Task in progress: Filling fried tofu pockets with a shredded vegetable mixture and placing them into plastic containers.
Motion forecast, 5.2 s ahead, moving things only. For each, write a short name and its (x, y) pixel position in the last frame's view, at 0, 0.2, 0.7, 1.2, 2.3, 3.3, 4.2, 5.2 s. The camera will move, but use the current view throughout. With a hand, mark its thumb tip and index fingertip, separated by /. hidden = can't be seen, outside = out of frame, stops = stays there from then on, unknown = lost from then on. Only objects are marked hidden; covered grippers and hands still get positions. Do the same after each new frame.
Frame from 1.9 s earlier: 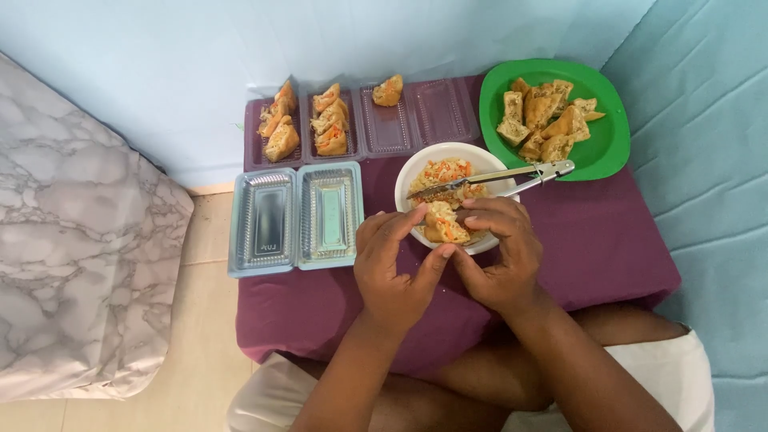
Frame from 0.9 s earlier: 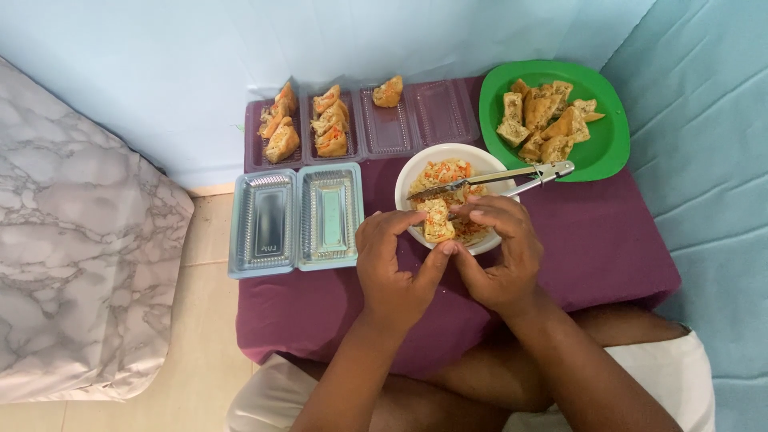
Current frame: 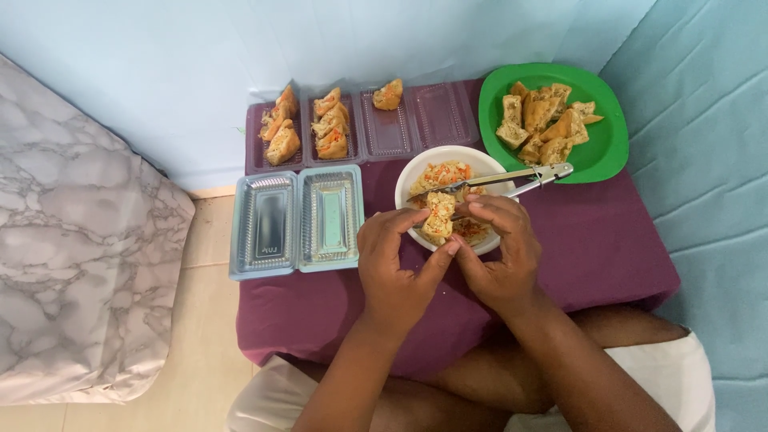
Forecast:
stuffed fried tofu pocket: (439, 216) (437, 216) (446, 218) (443, 217) (441, 217) (434, 211) (444, 225) (448, 230)
left hand: (455, 244)/(426, 214) (450, 239)/(424, 211) (443, 239)/(431, 204) (431, 236)/(410, 211) (435, 233)/(415, 220) (448, 239)/(416, 213) (449, 245)/(426, 219) (446, 247)/(431, 218)
right hand: (449, 231)/(471, 208) (445, 233)/(471, 208) (460, 232)/(465, 196) (457, 228)/(465, 203) (450, 236)/(475, 219) (447, 240)/(447, 229) (461, 242)/(462, 208) (462, 242)/(460, 213)

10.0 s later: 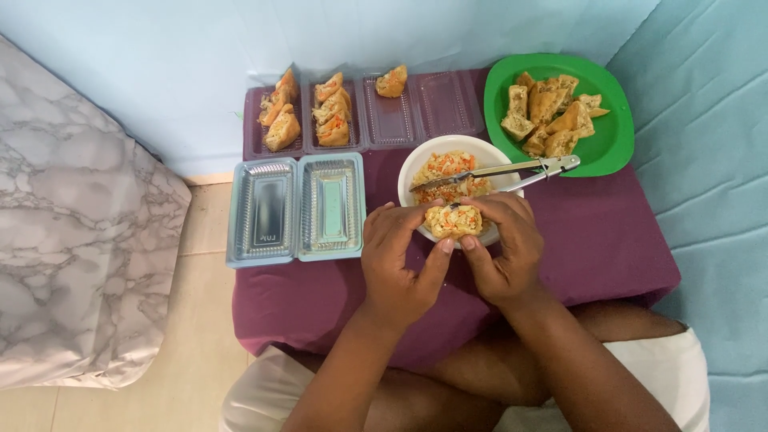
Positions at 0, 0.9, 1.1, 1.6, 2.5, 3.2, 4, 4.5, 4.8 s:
left hand: (449, 237)/(439, 205) (445, 228)/(427, 197) (447, 229)/(427, 192) (468, 241)/(425, 188) (455, 243)/(431, 188) (458, 248)/(437, 190) (455, 231)/(437, 198) (459, 232)/(430, 195) (454, 228)/(437, 194)
right hand: (463, 233)/(465, 200) (453, 225)/(474, 200) (451, 227)/(472, 199) (445, 238)/(464, 206) (453, 234)/(468, 187) (452, 241)/(465, 187) (457, 225)/(475, 193) (463, 214)/(482, 194) (465, 216)/(480, 185)

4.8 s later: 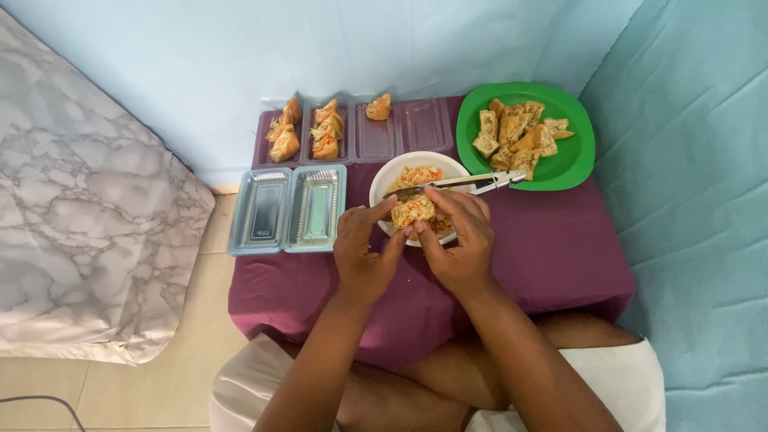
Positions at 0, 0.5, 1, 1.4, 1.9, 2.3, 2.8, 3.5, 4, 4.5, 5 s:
stuffed fried tofu pocket: (413, 211) (407, 208) (403, 211) (403, 209) (404, 205) (400, 204) (394, 206) (397, 207) (400, 211) stops
left hand: (410, 228)/(393, 198) (397, 221)/(386, 196) (394, 220)/(386, 195) (394, 218)/(379, 205) (397, 223)/(391, 196) (410, 227)/(390, 193) (405, 225)/(380, 202) (406, 226)/(386, 206) (411, 228)/(391, 205) stops
right hand: (418, 218)/(428, 192) (417, 216)/(425, 192) (410, 223)/(423, 194) (403, 227)/(418, 203) (411, 221)/(422, 213) (416, 220)/(420, 222) (418, 220)/(415, 203) (411, 223)/(406, 206) (414, 219)/(410, 204) (417, 216)/(410, 209) (416, 218)/(414, 215)

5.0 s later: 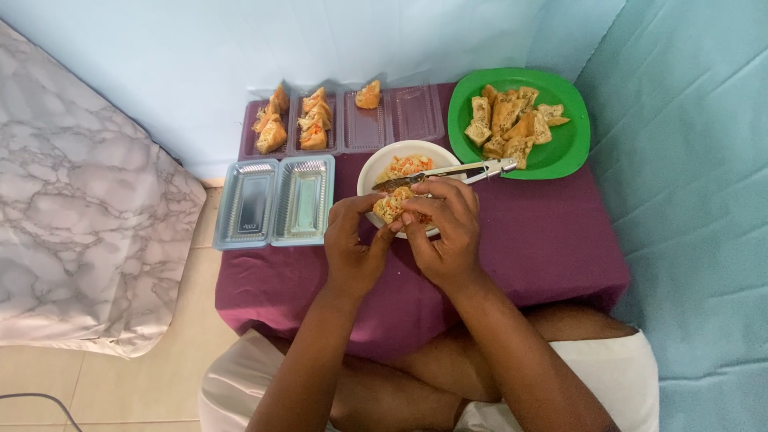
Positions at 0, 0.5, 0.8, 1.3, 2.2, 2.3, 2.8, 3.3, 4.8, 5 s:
left hand: (400, 222)/(384, 197) (402, 222)/(386, 198) (400, 221)/(383, 198) (400, 221)/(381, 194) (378, 210)/(364, 197) (374, 209)/(367, 199) (399, 220)/(373, 196) (385, 215)/(371, 196) (383, 216)/(376, 188) (384, 217)/(376, 190)
right hand: (404, 208)/(401, 205) (404, 214)/(401, 213) (403, 214)/(401, 212) (401, 212)/(413, 193) (392, 214)/(405, 199) (397, 213)/(405, 201) (399, 212)/(400, 207) (402, 208)/(415, 190) (399, 211)/(419, 173) (400, 214)/(417, 172)

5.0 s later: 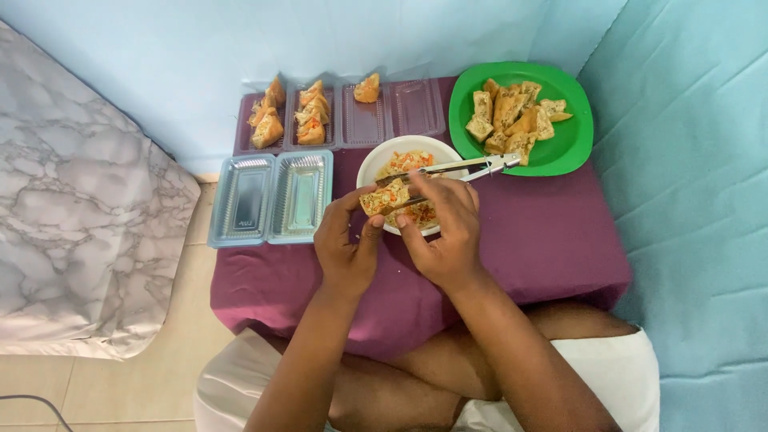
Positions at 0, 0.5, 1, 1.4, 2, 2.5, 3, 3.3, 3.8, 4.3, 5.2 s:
stuffed fried tofu pocket: (384, 198) (385, 198) (390, 202) (392, 198) (388, 199) (391, 199) (389, 201) (391, 202) (398, 210) (403, 234) (422, 234)
left hand: (381, 215)/(373, 188) (383, 215)/(375, 189) (385, 218)/(379, 189) (385, 212)/(375, 183) (386, 211)/(369, 179) (384, 209)/(369, 185) (384, 217)/(370, 180) (388, 218)/(372, 183) (389, 228)/(375, 198) (401, 252)/(383, 213) (411, 255)/(403, 217)
right hand: (398, 213)/(414, 169) (395, 214)/(404, 175) (396, 213)/(405, 181) (397, 212)/(410, 181) (393, 217)/(410, 191) (398, 218)/(414, 194) (396, 222)/(413, 201) (395, 222)/(412, 200) (406, 231)/(419, 203) (413, 262)/(419, 218) (428, 257)/(436, 219)

